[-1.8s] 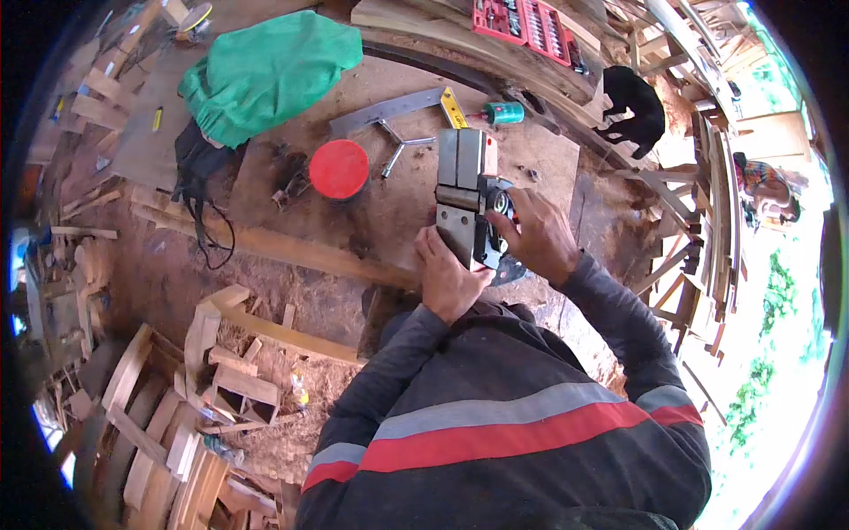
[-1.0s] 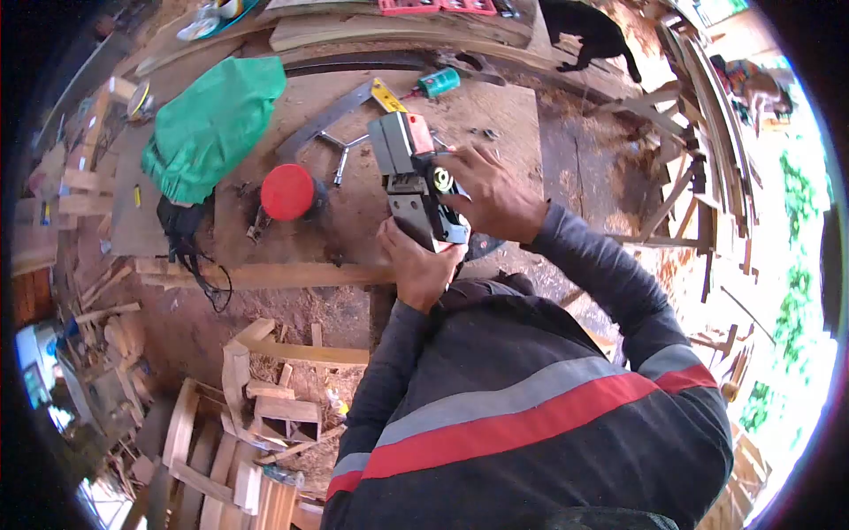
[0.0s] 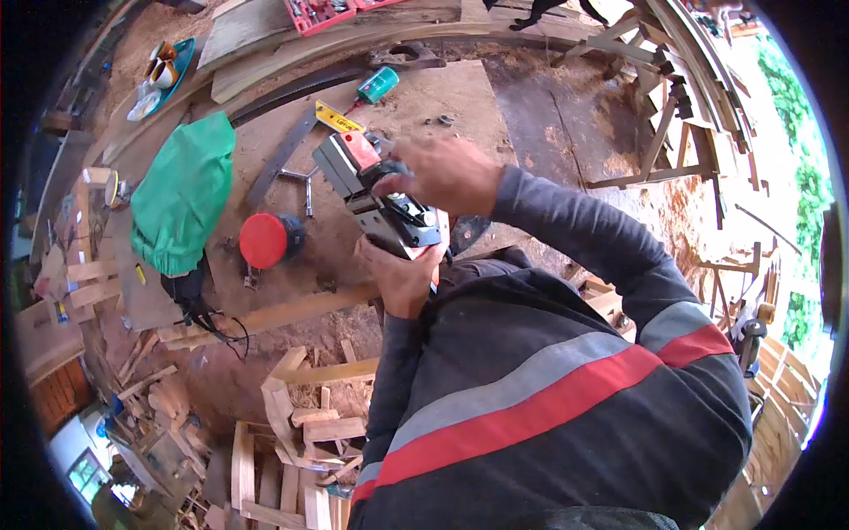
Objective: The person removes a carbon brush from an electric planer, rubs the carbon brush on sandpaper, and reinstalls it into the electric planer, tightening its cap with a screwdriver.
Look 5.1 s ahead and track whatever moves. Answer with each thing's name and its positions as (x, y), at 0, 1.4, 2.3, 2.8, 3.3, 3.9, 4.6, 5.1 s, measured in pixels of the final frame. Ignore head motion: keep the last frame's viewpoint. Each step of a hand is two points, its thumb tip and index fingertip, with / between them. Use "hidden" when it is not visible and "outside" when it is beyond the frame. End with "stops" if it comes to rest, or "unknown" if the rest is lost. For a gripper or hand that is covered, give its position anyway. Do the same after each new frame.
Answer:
orange electric planer: (375, 195) (383, 189) (375, 233) (375, 244) (363, 223) (459, 227) (533, 231) (478, 241)
small black carbon brush: (444, 121) (444, 121) (444, 121) (447, 121) (449, 122) (530, 264) (633, 266) (579, 258)
left hand: (443, 244)/(374, 225) (402, 213)/(351, 205) (377, 242)/(333, 238) (362, 295)/(347, 260) (365, 304)/(341, 262) (474, 299)/(444, 266) (551, 296)/(523, 271) (484, 319)/(445, 292)
right hand: (393, 180)/(386, 160) (417, 194)/(405, 197) (387, 303)/(378, 254) (442, 134)/(444, 119) (458, 121)/(458, 116) (545, 264)/(535, 265) (641, 265)/(633, 267) (593, 261)/(583, 259)

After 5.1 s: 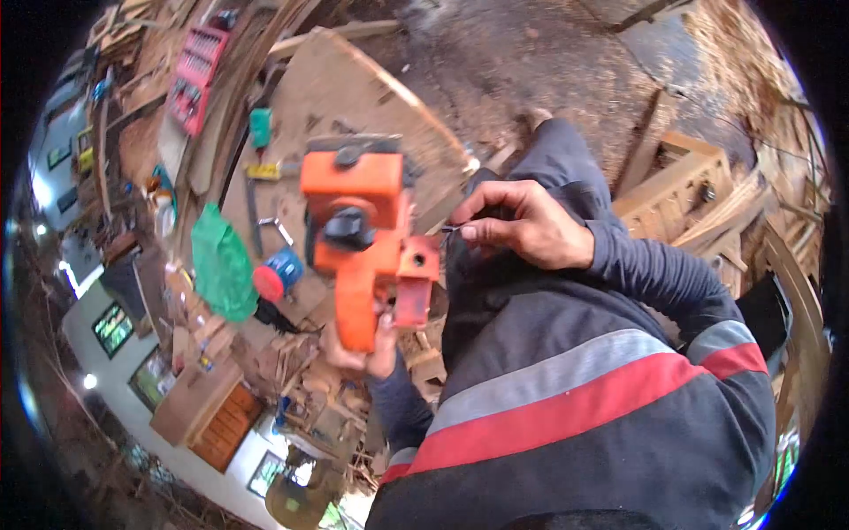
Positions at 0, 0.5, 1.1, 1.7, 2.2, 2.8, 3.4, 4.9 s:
orange electric planer: (363, 238) (355, 235) (376, 212) (370, 212) (369, 227) (379, 212) (383, 211) (379, 217)
small black carbon brush: (450, 229) (404, 253) (413, 231) (419, 222) (439, 224) (445, 212) (442, 214) (415, 222)
left hand: (386, 316)/(340, 306) (356, 293)/(336, 279) (366, 271)/(349, 252) (360, 261)/(346, 242) (363, 276)/(346, 258) (367, 259)/(348, 243) (365, 257)/(342, 238) (363, 267)/(347, 247)
right hand: (465, 230)/(456, 228) (414, 253)/(407, 252) (422, 235)/(416, 233) (428, 218)/(418, 222) (440, 218)/(433, 225) (449, 211)/(437, 216) (445, 211)/(433, 216) (432, 234)/(418, 220)

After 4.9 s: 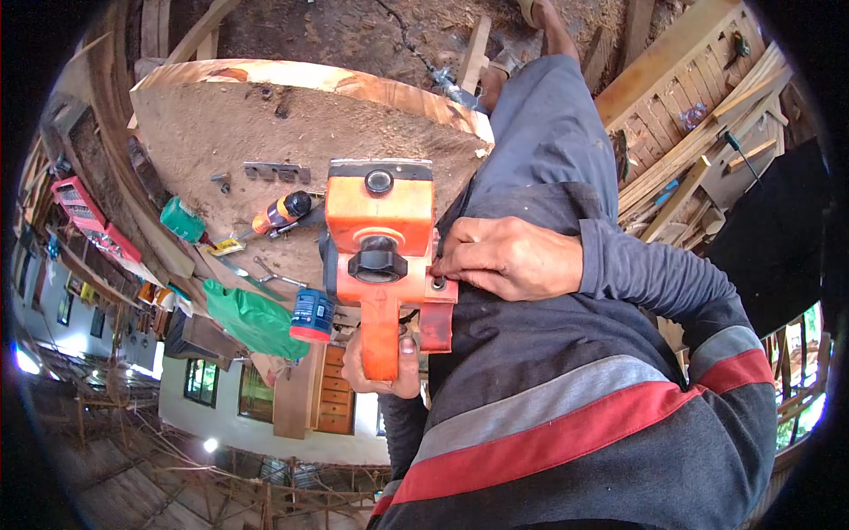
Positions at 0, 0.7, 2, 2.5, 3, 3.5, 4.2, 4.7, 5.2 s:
orange electric planer: (383, 260) (376, 263) (393, 264) (377, 270) (377, 269) (381, 267) (403, 246) (392, 240) (375, 207)
left hand: (401, 343)/(369, 324) (403, 338)/(364, 320) (406, 343)/(375, 332) (403, 340)/(369, 327) (403, 341)/(368, 326) (405, 341)/(370, 330) (408, 340)/(377, 321) (407, 339)/(375, 322) (374, 336)/(350, 313)
right hand: (468, 281)/(441, 273) (467, 291)/(455, 280) (474, 302)/(447, 291) (471, 290)/(462, 282) (478, 307)/(471, 293) (475, 306)/(463, 294) (468, 302)/(453, 292) (461, 299)/(458, 289) (431, 306)/(403, 293)

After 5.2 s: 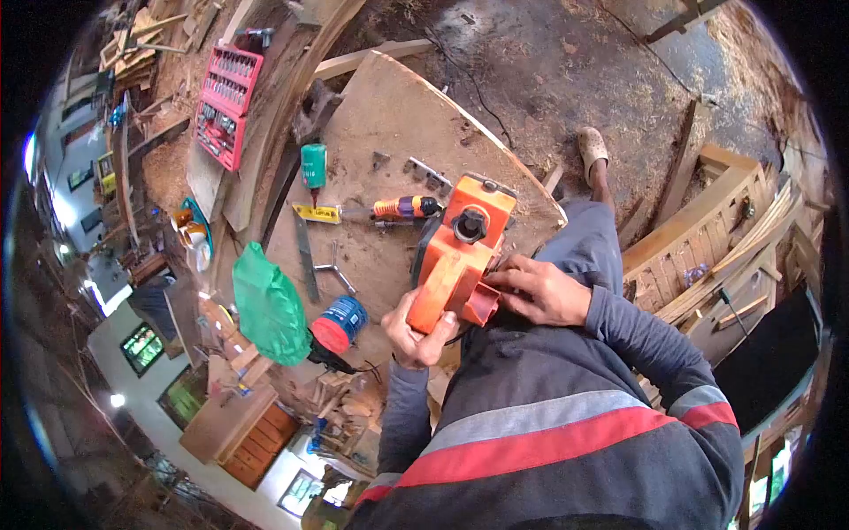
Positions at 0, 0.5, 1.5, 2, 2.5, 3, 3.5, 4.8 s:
orange electric planer: (459, 249) (463, 251) (416, 242) (411, 271) (440, 230) (440, 230) hidden hidden
small black carbon brush: hidden (507, 271) (552, 222) (597, 260) hidden hidden hidden hidden
left hand: (447, 313)/(433, 291) (450, 323)/(433, 296) (410, 324)/(363, 308) (484, 382)/(464, 384) unknown
right hand: (505, 300)/(491, 282) (520, 261)/(518, 256) (555, 246)/(547, 219) (610, 258)/(597, 252) unknown

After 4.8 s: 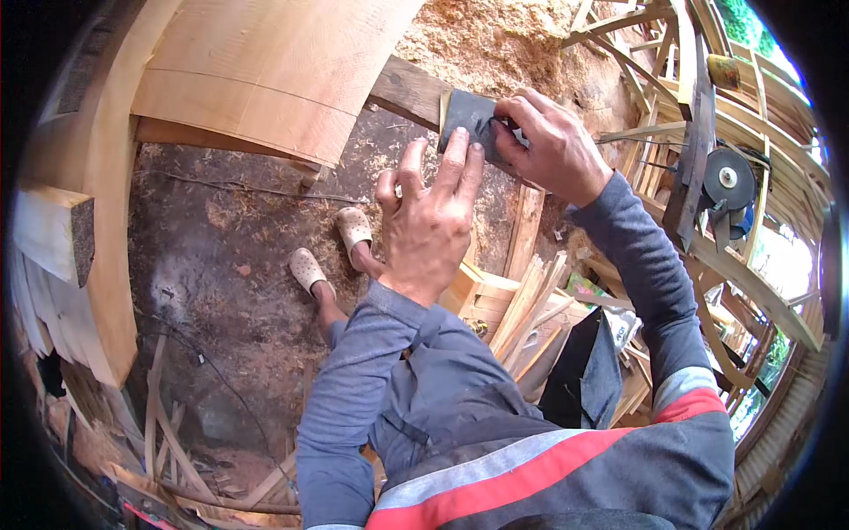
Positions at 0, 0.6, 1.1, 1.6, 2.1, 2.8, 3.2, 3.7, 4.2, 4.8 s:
small black carbon brush: (499, 121) (502, 125) (488, 144) (563, 216) (581, 238) (501, 127) (515, 146) (531, 169) (634, 273) (697, 479)
left hand: (455, 199)/(473, 160) (454, 199)/(474, 163) (449, 196)/(472, 157) (503, 210)/(517, 174) (567, 266)/(571, 222) (466, 175)/(471, 136) (463, 186)/(470, 135) (455, 185)/(464, 133) (623, 300)/(624, 258) (676, 491)/(707, 456)
right hand: (500, 132)/(503, 114) (500, 142)/(507, 128) (490, 151)/(497, 138) (575, 215)/(556, 210) (593, 230)/(562, 240) (504, 141)/(510, 126) (491, 136)/(500, 122) (538, 171)/(545, 160) (656, 266)/(626, 268) (710, 484)/(689, 482)

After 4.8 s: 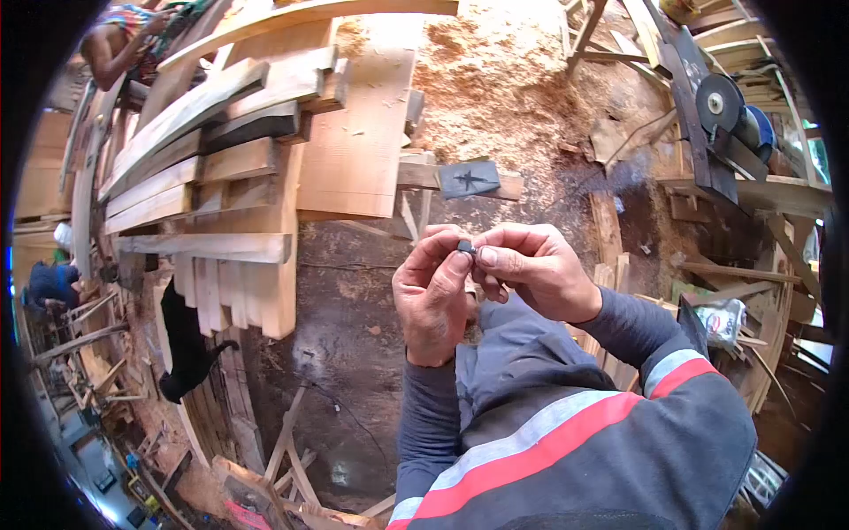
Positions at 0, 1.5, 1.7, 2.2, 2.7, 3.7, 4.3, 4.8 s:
small black carbon brush: (466, 248) hidden hidden hidden (435, 299) outside (361, 514) hidden
left hand: (459, 258)/(458, 233) (453, 192)/(460, 203) (451, 192)/(457, 199) (451, 192)/(457, 200) (423, 316)/(418, 291) outside (373, 519)/(351, 514) (460, 213)/(461, 223)
right hand: (490, 255)/(468, 253) (457, 187)/(459, 179) (462, 190)/(463, 182) (465, 192)/(467, 184) (444, 293)/(440, 295) outside (362, 504)/(374, 517) (468, 183)/(474, 177)

